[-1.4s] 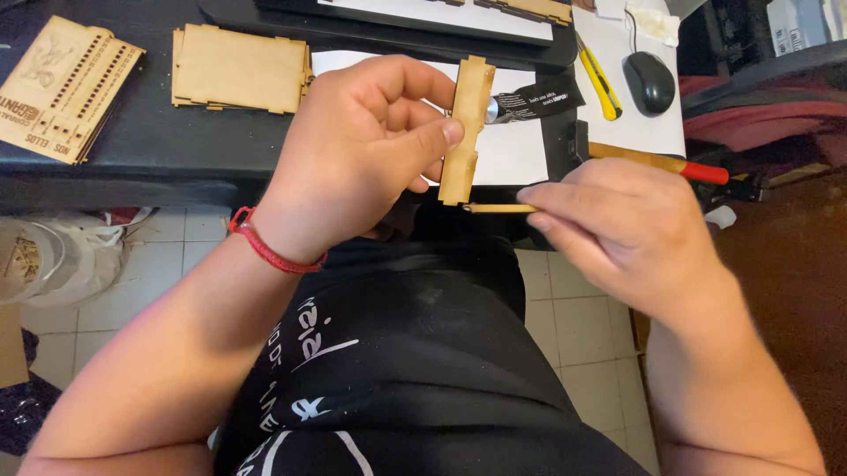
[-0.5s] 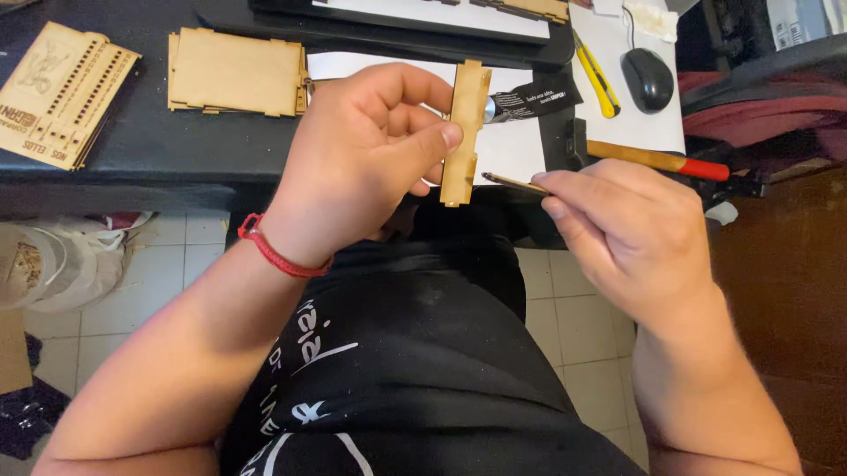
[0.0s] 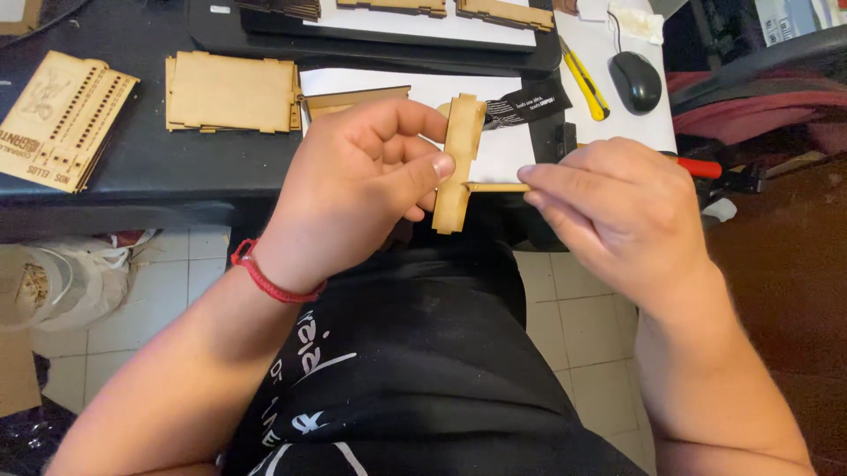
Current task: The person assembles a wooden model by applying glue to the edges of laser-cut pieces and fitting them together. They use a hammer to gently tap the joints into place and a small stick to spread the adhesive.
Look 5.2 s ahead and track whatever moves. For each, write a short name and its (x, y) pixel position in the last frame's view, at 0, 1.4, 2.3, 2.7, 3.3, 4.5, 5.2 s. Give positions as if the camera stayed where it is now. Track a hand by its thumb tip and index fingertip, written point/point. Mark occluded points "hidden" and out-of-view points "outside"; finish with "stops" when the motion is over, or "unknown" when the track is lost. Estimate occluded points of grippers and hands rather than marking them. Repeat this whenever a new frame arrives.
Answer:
narrow notched wooden side piece: (458, 163) (461, 190) (461, 197) (456, 196) (460, 202) (448, 196) (375, 96)
thin wooden glue stick: (499, 188) (518, 136) (527, 118) (527, 143) (537, 130) (542, 118) (476, 137)
left hand: (451, 162)/(453, 140) (452, 191)/(457, 165) (453, 198)/(464, 177) (453, 197)/(464, 184) (456, 202)/(467, 188) (443, 192)/(453, 178) (366, 94)/(377, 80)
right hand: (532, 187)/(526, 175) (562, 127)/(551, 125) (567, 111)/(564, 106) (566, 126)/(562, 126) (576, 121)/(566, 119) (572, 133)/(557, 122) (498, 144)/(495, 140)

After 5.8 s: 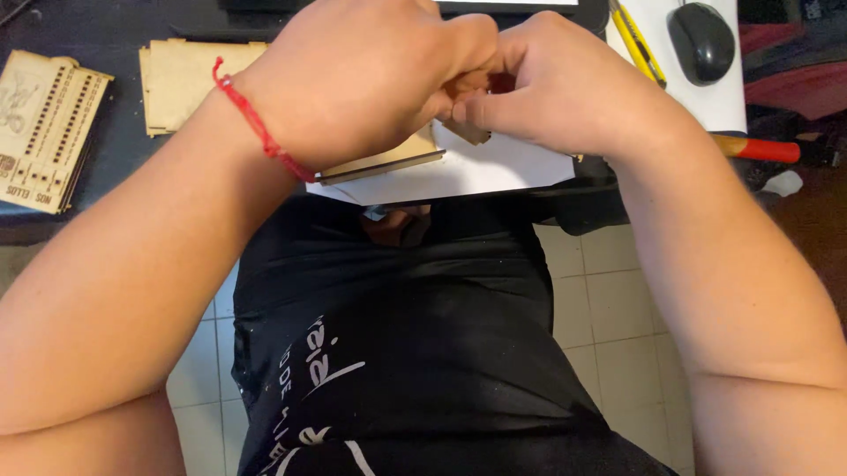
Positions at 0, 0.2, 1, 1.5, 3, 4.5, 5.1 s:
narrow notched wooden side piece: (466, 122) (445, 110) (468, 84) (434, 114) (430, 116) (435, 118) (420, 110)
partly assembled shallow wooden box: (384, 151) (384, 151) (360, 113) (349, 120) (337, 107) (363, 122) (355, 116)
left hand: (457, 106)/(456, 83) (439, 94)/(441, 75) (359, 169)/(353, 158) (351, 174)/(346, 160) (328, 144)/(343, 158) (325, 133)/(341, 149) (380, 187)/(368, 132)
right hand: (460, 114)/(475, 127) (453, 120)/(489, 129) (482, 105)/(466, 96) (451, 128)/(432, 117) (440, 117)/(454, 130) (437, 126)/(465, 146) (430, 106)/(437, 133)

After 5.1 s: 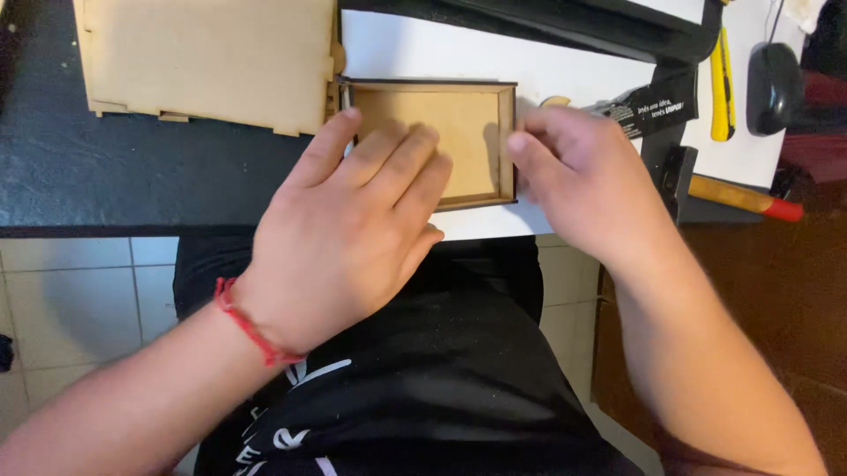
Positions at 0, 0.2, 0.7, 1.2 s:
partly assembled shallow wooden box: (429, 144) (428, 145) (424, 148) (442, 162)
left hand: (440, 237)/(440, 167) (447, 227)/(445, 163) (441, 217)/(444, 170) (434, 241)/(439, 180)
right hand: (517, 139)/(519, 176) (514, 123)/(517, 151) (513, 126)/(522, 159) (526, 209)/(527, 159)

